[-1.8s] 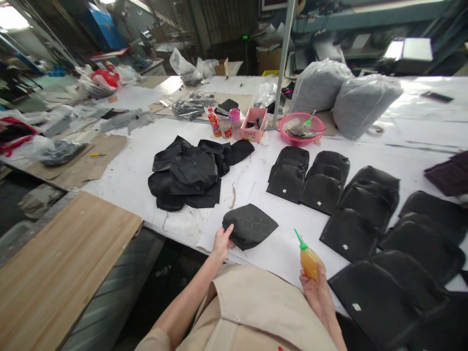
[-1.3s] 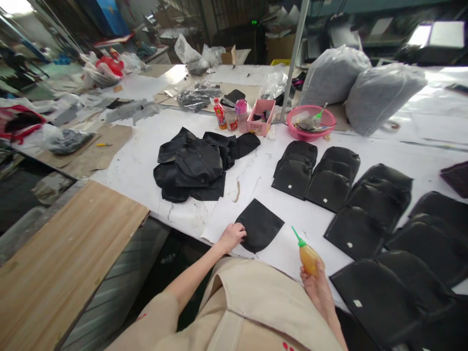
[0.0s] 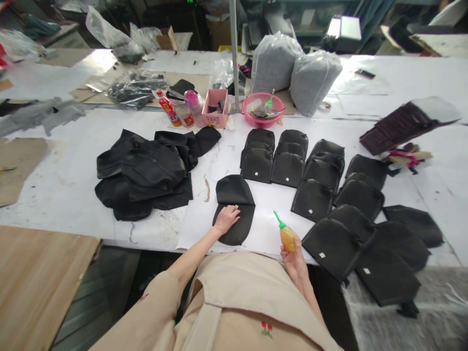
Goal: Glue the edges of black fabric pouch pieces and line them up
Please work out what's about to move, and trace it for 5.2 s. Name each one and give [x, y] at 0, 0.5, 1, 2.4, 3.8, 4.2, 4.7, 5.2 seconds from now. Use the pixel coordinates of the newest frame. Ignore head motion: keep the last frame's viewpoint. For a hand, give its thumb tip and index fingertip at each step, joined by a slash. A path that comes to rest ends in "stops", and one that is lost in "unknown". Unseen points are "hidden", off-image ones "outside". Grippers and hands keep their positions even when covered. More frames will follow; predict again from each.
black fabric pouch piece: [234, 210] [236, 207] [233, 216] stops
glue squeeze bottle with green nozzle: [288, 237] [288, 238] [290, 236] [272, 215] [265, 206] [265, 206] [266, 210] [268, 216]
left hand: [237, 216]/[239, 212] [236, 203]/[237, 203] [230, 200]/[232, 201] [245, 219]/[241, 201] stops
right hand: [294, 237]/[290, 236] [294, 236]/[289, 235] [298, 237]/[292, 235] [268, 217]/[278, 213] [261, 207]/[266, 201] [261, 208]/[267, 201] [263, 212]/[268, 205] [265, 218]/[271, 210]

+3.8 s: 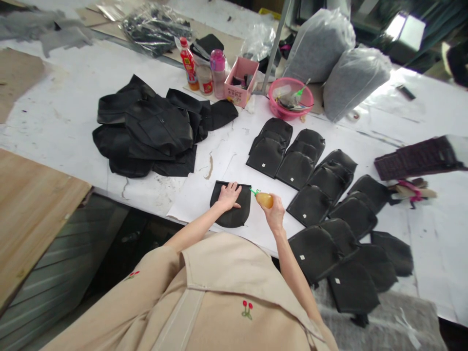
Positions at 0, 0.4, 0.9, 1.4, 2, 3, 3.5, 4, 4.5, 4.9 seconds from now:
glue squeeze bottle with green nozzle: [264, 199] [264, 199] [265, 204] [264, 209] [264, 218] [264, 231] [263, 233] [262, 235] stops
left hand: [240, 206]/[242, 188] [240, 206]/[243, 187] [240, 206]/[242, 187] [240, 205]/[241, 187] [239, 206]/[241, 188] [239, 205]/[240, 190] [237, 221]/[241, 215] stops
right hand: [260, 199]/[267, 194] [261, 200]/[267, 195] [261, 204]/[268, 199] [261, 210]/[268, 205] [261, 219]/[269, 213] [261, 232]/[269, 225] [259, 235]/[267, 228] [259, 237]/[267, 230] [258, 240]/[265, 231] [261, 242]/[268, 233]

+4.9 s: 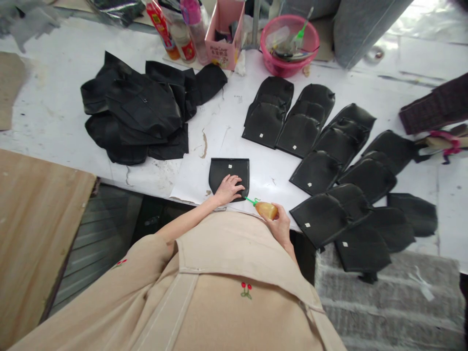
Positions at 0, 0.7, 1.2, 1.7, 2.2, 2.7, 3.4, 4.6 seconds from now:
glue squeeze bottle with green nozzle: [265, 210] [268, 203] [267, 202] [268, 204] [265, 205] [266, 205] [263, 204] [256, 204]
left hand: [240, 195]/[244, 190] [248, 187]/[247, 181] [248, 186]/[247, 180] [248, 185]/[247, 179] [249, 183]/[248, 177] [242, 190]/[246, 177] [242, 190]/[246, 175] [238, 190]/[243, 178]
right hand: [262, 213]/[271, 205] [264, 206]/[274, 200] [263, 206]/[273, 199] [264, 207]/[274, 200] [262, 207]/[272, 200] [262, 207]/[271, 200] [259, 208]/[268, 200] [253, 208]/[260, 198]

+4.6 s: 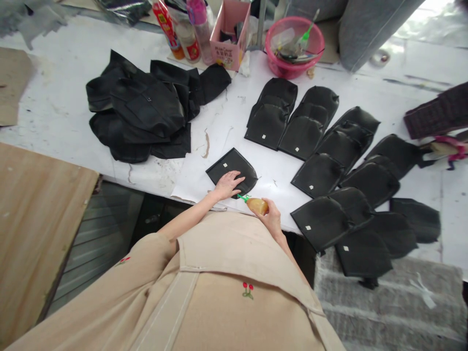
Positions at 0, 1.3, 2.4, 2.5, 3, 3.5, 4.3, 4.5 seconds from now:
glue squeeze bottle with green nozzle: [257, 205] [269, 204] [267, 205] [265, 205] [261, 207] [252, 208] [240, 208] [239, 208]
left hand: [240, 191]/[244, 179] [248, 188]/[245, 173] stops
right hand: [254, 209]/[261, 200] [265, 208]/[275, 200] [262, 208]/[272, 201] [261, 208]/[271, 201] [257, 210]/[266, 203] [249, 211]/[258, 203] [235, 214]/[243, 203] [234, 213]/[242, 202]

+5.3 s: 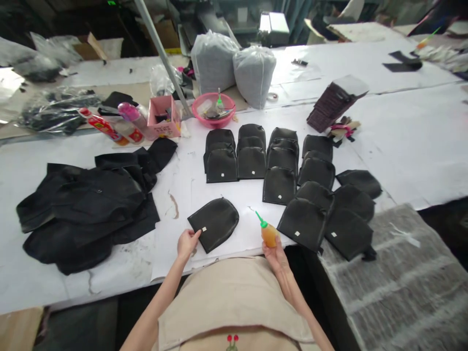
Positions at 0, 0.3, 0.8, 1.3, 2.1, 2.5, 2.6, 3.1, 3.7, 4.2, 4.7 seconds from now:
black fabric pouch piece: [214, 223] [217, 222] [225, 217] [242, 190] [249, 183] stops
glue squeeze bottle with green nozzle: [269, 234] [273, 230] [294, 223] [294, 221] [296, 221] [296, 220] [296, 221] [296, 221] [295, 222] [297, 221] [379, 217]
left hand: [200, 231]/[196, 234] [204, 231]/[198, 234] [214, 223]/[211, 218] [233, 197]/[229, 191] [246, 195]/[241, 193] [245, 197]/[241, 194] stops
right hand: [274, 233]/[272, 232] [278, 230]/[275, 228] [301, 224]/[292, 221] [302, 222]/[292, 220] [305, 222]/[295, 220] [303, 221]/[295, 220] [303, 221]/[295, 221] [304, 222]/[295, 221] [303, 222]/[294, 221] [305, 221]/[296, 220] [382, 221]/[367, 207]

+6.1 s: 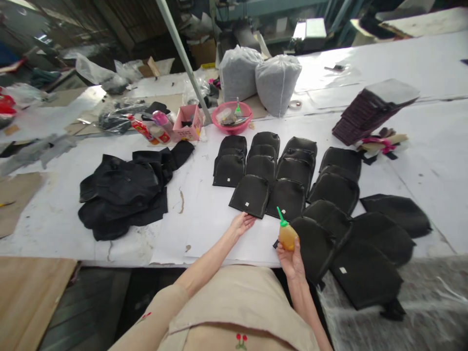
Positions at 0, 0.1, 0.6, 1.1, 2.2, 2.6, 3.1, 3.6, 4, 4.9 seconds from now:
black fabric pouch piece: [250, 195] [249, 195] [246, 191] [250, 188] [258, 201] [257, 200] [257, 200] [259, 200] [259, 200] [264, 172]
glue squeeze bottle with green nozzle: [287, 235] [283, 232] [282, 242] [297, 249] [298, 245] [280, 239] [276, 231] [283, 224] [287, 221] [298, 221]
left hand: [249, 212]/[249, 212] [248, 212]/[249, 213] [247, 203]/[244, 201] [249, 200]/[248, 194] [262, 220]/[262, 218] [258, 235]/[254, 235] [245, 213]/[241, 211] [248, 212]/[243, 208] [248, 214]/[248, 205] [257, 177]/[259, 164]
right hand: [294, 237]/[287, 234] [290, 234]/[283, 232] [288, 245]/[283, 240] [305, 255]/[295, 246] [305, 249]/[296, 243] [287, 242]/[281, 237] [281, 233]/[276, 230] [289, 227]/[284, 224] [293, 223]/[288, 221] [306, 222]/[296, 219]

